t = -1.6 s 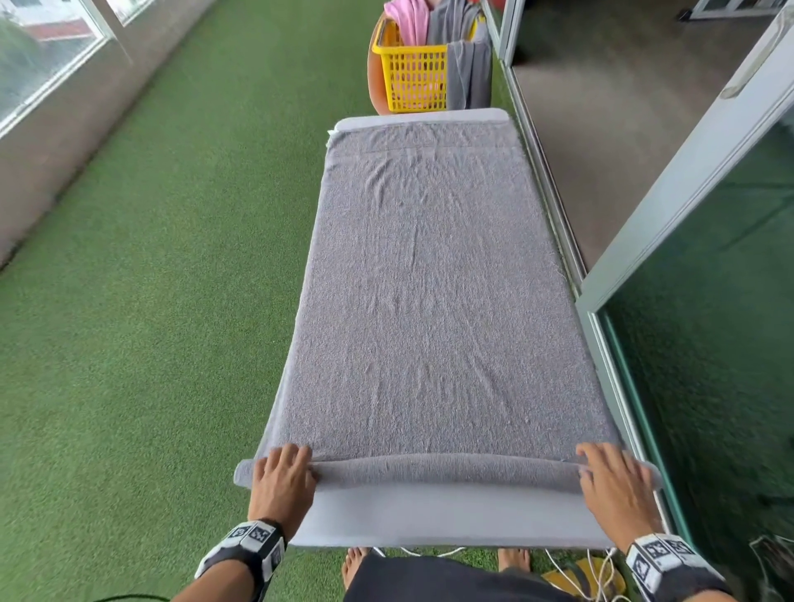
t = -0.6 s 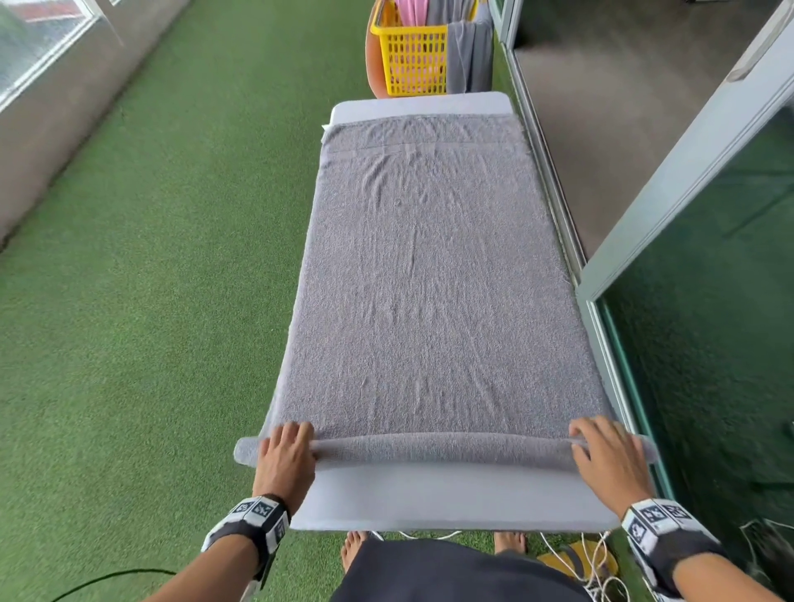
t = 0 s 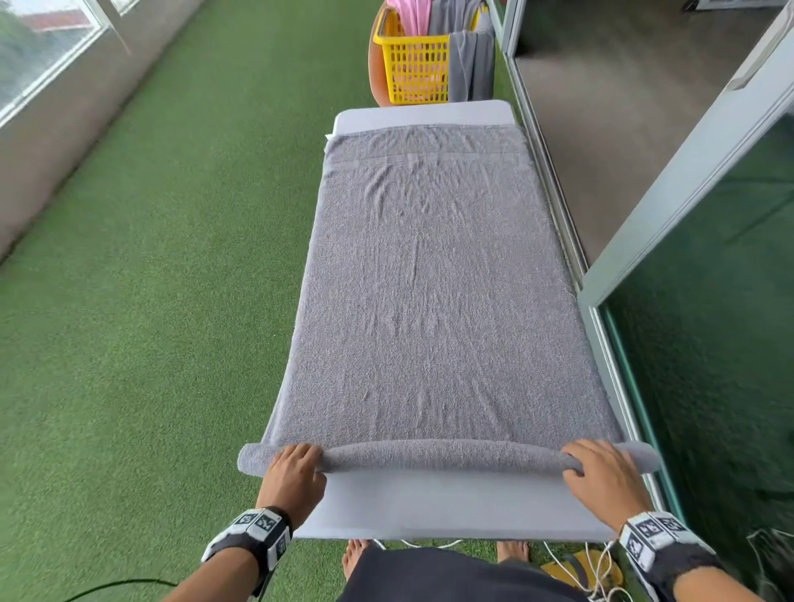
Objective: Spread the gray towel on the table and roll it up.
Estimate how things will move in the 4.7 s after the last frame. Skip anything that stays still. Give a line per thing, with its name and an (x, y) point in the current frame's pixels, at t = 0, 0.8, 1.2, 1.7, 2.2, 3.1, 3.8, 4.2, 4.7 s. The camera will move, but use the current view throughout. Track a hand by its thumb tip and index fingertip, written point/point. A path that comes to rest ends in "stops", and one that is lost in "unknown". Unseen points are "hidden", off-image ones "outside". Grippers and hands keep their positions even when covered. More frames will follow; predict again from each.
gray terry towel: (443, 304) (441, 327) (442, 341) (443, 348) (443, 355) (442, 354) (437, 371) stops
left hand: (315, 493)/(321, 477) (326, 492)/(322, 492) (329, 535)/(330, 504) (327, 550)/(331, 511) (330, 516)/(335, 504) (351, 509)/(333, 465) (332, 508)/(336, 499) (344, 530)/(335, 487) (342, 528)/(332, 477)
right hand: (568, 472)/(559, 461) (565, 496)/(556, 479) (573, 555)/(564, 512) (570, 558)/(562, 519) (560, 521)/(552, 496) (550, 499)/(554, 458) (547, 527)/(545, 491) (565, 527)/(567, 481) (560, 526)/(564, 479)

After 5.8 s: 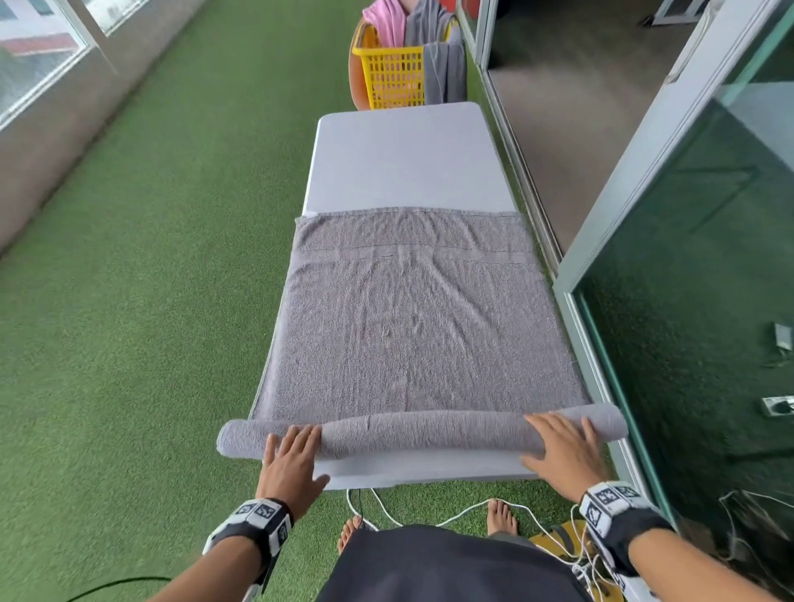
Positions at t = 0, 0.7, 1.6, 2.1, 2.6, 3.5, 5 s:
gray terry towel: (419, 341) (421, 353) (424, 366) (428, 376) (429, 383) (430, 370) (430, 358)
left hand: (327, 479)/(317, 429) (326, 448)/(321, 433) (327, 454)/(329, 426) (334, 450)/(329, 435) (336, 458)/(331, 417) (348, 417)/(332, 374) (327, 357)/(319, 331)
right hand: (517, 456)/(523, 415) (548, 440)/(536, 420) (542, 444)/(532, 412) (542, 443)/(530, 411) (536, 445)/(527, 410) (510, 386)/(518, 351) (529, 349)/(527, 331)

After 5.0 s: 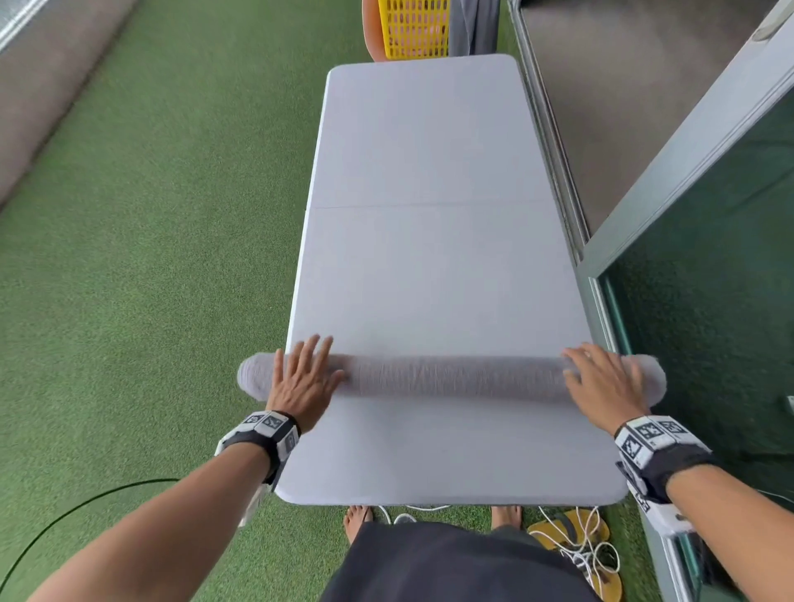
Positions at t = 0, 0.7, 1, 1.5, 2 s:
gray terry towel: (452, 376) (437, 353) (420, 420) (417, 427) (429, 413)
left hand: (337, 373)/(329, 338) (364, 416)/(358, 417) (405, 457)/(384, 463) (393, 475)/(388, 457) (359, 532)/(364, 514)
right hand: (564, 371)/(563, 348) (494, 438)/(511, 435) (425, 454)/(446, 457) (415, 462)/(447, 457) (414, 453)/(466, 404)

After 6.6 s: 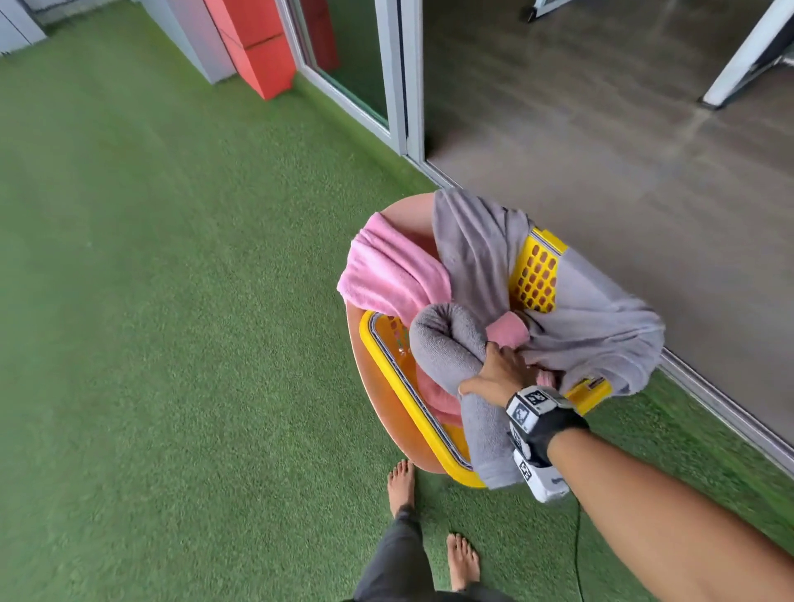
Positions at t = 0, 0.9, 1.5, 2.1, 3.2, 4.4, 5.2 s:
gray terry towel: (465, 379) (458, 370) (437, 357) stops
light gray towel: (595, 325) (595, 325) (598, 316) (612, 311) outside outside outside
right hand: (460, 394)/(489, 352) (575, 390)/(570, 382) (579, 361)/(575, 362) (604, 325)/(613, 335) unknown

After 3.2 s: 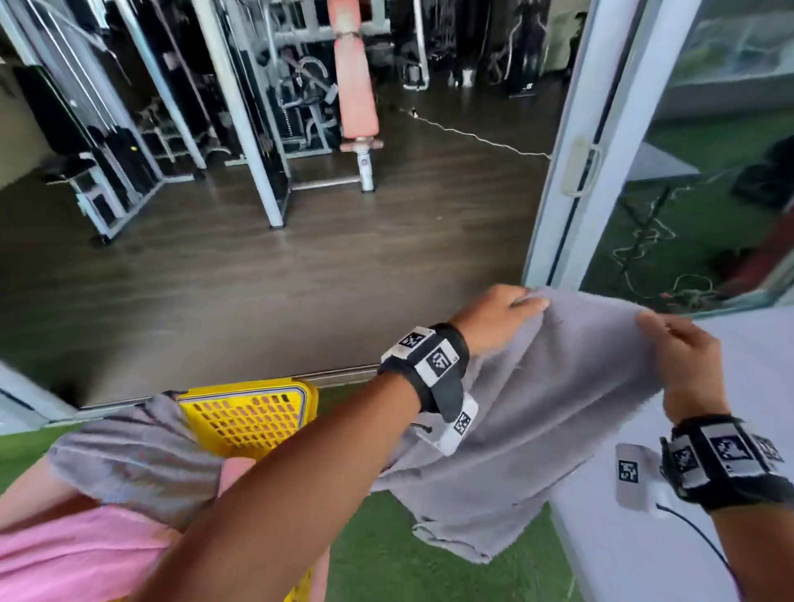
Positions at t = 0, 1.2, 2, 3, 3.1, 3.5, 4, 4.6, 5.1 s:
light gray towel: (540, 410) (372, 520) (393, 541) (370, 524) (361, 517) (358, 531) (351, 517) (344, 510) (332, 510)
left hand: (542, 301)/(527, 322) (344, 406)/(326, 425) (378, 424)/(388, 434) (367, 428)/(382, 425) (344, 410)/(361, 413) (358, 412)/(356, 424) (346, 403)/(339, 431) (313, 379)/(285, 415) (308, 374)/(286, 410)
right hand: (641, 319)/(634, 331) (395, 444)/(427, 472) (357, 387)/(395, 411) (348, 402)/(353, 410) (350, 408)/(351, 416) (353, 401)/(349, 414) (352, 395)/(345, 406) (347, 424)/(355, 438) (346, 416)/(348, 428)

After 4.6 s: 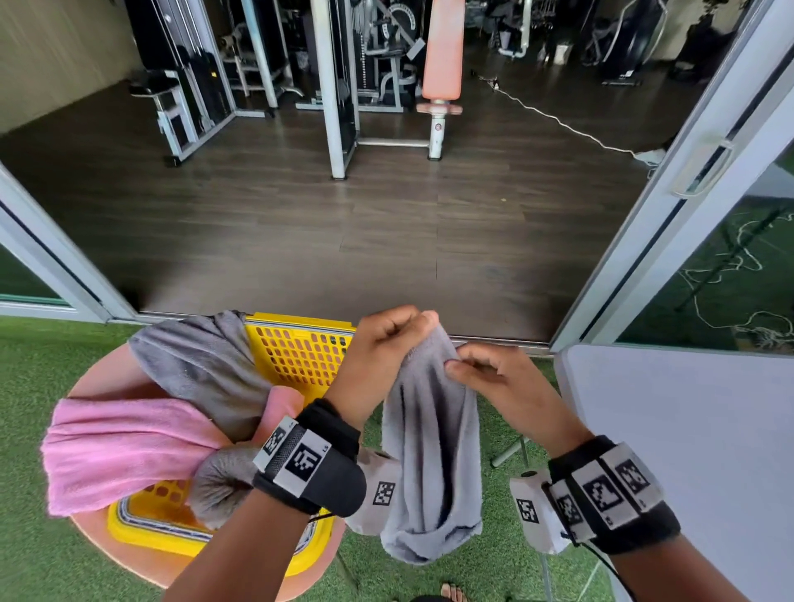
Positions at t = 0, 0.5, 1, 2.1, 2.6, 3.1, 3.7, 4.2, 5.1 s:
light gray towel: (432, 447) (420, 443) (408, 432) (413, 417) (405, 424) (417, 438) (409, 424) (414, 426) (405, 417)
left hand: (431, 314)/(403, 342) (425, 309)/(400, 339) (430, 324)/(414, 346) (434, 280)/(399, 308) (440, 312)/(435, 322) (446, 323)/(430, 345) (439, 305)/(430, 333) (428, 309)/(418, 336) (438, 334)/(422, 351)
right hand: (447, 367)/(452, 383) (448, 359)/(450, 371) (452, 336)/(445, 340) (439, 313)/(435, 319) (456, 314)/(453, 333) (453, 344)/(460, 361) (445, 323)/(442, 332) (453, 338)/(444, 340) (459, 303)/(452, 304)

